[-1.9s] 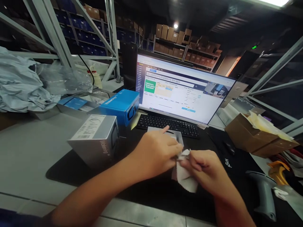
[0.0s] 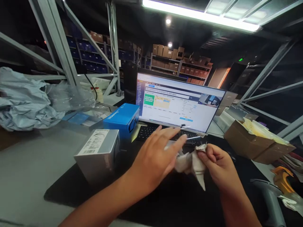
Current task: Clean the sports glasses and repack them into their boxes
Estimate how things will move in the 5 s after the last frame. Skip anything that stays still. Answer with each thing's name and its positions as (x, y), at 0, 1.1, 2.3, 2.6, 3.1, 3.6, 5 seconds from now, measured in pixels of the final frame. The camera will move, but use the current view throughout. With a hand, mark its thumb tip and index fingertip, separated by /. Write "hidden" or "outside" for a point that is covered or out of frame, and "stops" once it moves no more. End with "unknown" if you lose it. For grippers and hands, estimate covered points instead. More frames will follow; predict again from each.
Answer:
clear-lens sports glasses: (182, 154) (184, 153) (185, 151) (184, 154) (183, 155) (187, 158) (185, 167)
light grey cleaning cloth: (194, 164) (191, 162) (193, 155) (188, 164) (186, 167) (223, 149) (194, 182)
left hand: (172, 154)/(186, 141) (182, 158)/(187, 153) (175, 157)/(180, 165) (179, 159)/(180, 163) (180, 160)/(179, 166) (175, 154)/(180, 154) (187, 179)/(184, 179)
right hand: (196, 153)/(211, 164) (190, 155)/(196, 166) (196, 150)/(197, 152) (193, 157)/(199, 166) (187, 163)/(201, 179) (231, 137)/(230, 139) (198, 180)/(215, 181)

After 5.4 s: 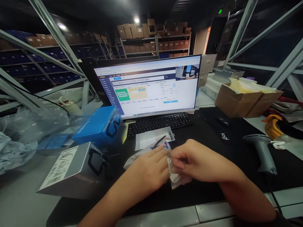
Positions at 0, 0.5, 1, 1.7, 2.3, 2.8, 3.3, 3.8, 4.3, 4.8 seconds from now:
light grey cleaning cloth: (176, 175) (176, 173) (177, 171) (172, 171) (186, 173) (191, 126) (186, 128) (173, 150) (182, 177) (184, 178)
left hand: (173, 171)/(171, 171) (172, 170)/(173, 170) (172, 169)/(171, 169) (173, 171)/(174, 169) (170, 170)/(170, 169) (156, 163)/(157, 164) (155, 163)/(159, 163) (160, 163)/(158, 168) (169, 170)/(168, 172) (170, 171)/(166, 175)
right hand: (179, 166)/(192, 167) (181, 168)/(192, 168) (183, 166)/(193, 166) (182, 172)/(189, 172) (182, 173)/(198, 162) (201, 119)/(213, 120) (200, 119)/(194, 114) (181, 153)/(185, 154) (175, 173)/(187, 164) (180, 177)/(197, 165)

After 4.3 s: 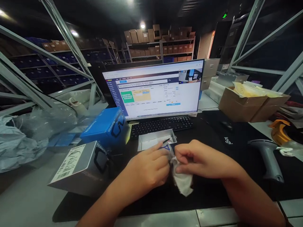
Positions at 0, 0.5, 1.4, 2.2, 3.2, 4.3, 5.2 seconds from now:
clear-lens sports glasses: (170, 158) (171, 160) (172, 159) (169, 157) (168, 160) (152, 137) (159, 145)
light grey cleaning cloth: (182, 178) (185, 179) (188, 170) (187, 138) (176, 172) (166, 136) (160, 146)
left hand: (170, 171)/(169, 172) (171, 172)/(167, 176) (169, 170)/(167, 171) (160, 162)/(159, 167) (167, 171)/(165, 174) (153, 144)/(152, 144) (160, 152)/(159, 155)
right hand: (176, 173)/(187, 166) (181, 178)/(197, 167) (188, 170)/(203, 152) (193, 136)/(211, 137) (173, 175)/(191, 164) (180, 127)/(176, 127) (158, 149)/(176, 159)

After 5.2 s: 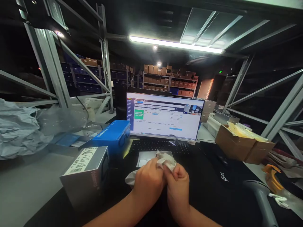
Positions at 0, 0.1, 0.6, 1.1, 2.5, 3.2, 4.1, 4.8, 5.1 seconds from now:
clear-lens sports glasses: (166, 160) (165, 160) (167, 161) (168, 160) (166, 163) (171, 167) (172, 180) (173, 179) (174, 171)
light grey cleaning cloth: (166, 161) (166, 160) (168, 163) (167, 164) (166, 161) (204, 145) (182, 192) (186, 188) (188, 174)
left hand: (166, 166)/(163, 170) (165, 166)/(163, 170) (165, 166)/(164, 169) (167, 169)/(164, 174) (163, 167)/(164, 171) (160, 169)/(163, 169) (166, 184)/(165, 185) (164, 179)/(164, 182) (166, 176)/(165, 180)
right hand: (166, 162)/(177, 177) (165, 163)/(178, 179) (166, 165)/(177, 181) (165, 167)/(176, 184) (163, 167)/(179, 183) (203, 147)/(219, 157) (181, 194)/(197, 181) (186, 185)/(204, 176) (187, 173)/(205, 168)

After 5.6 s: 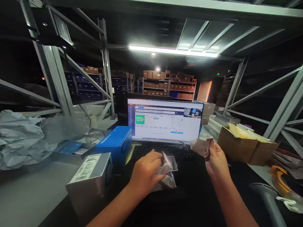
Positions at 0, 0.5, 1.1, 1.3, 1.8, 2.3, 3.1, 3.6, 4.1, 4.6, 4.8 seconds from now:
clear-lens sports glasses: (168, 163) (170, 161) (169, 166) (176, 165) (174, 160) (171, 173) (170, 178) (175, 175) (166, 162) stops
light grey cleaning cloth: (201, 147) (176, 156) (169, 167) (183, 160) (181, 153) (171, 175) (173, 188) (196, 161) (174, 164) (197, 154) (211, 172)
left hand: (165, 165)/(167, 163) (163, 162)/(166, 162) (168, 171)/(166, 172) (175, 175)/(172, 172) (169, 177)/(170, 154) (167, 171)/(175, 156) (165, 179)/(175, 167) (163, 168)/(168, 161) (160, 160)/(161, 154) (158, 160)/(160, 152) (156, 157)/(159, 149)
right hand: (209, 139)/(210, 149) (183, 152)/(185, 159) (170, 170)/(181, 185) (185, 155)/(192, 166) (181, 156)/(194, 167) (174, 174)/(184, 176) (178, 190)/(188, 189) (197, 158)/(208, 160) (177, 158)/(179, 166) (195, 149)/(205, 152) (204, 156)/(206, 151)

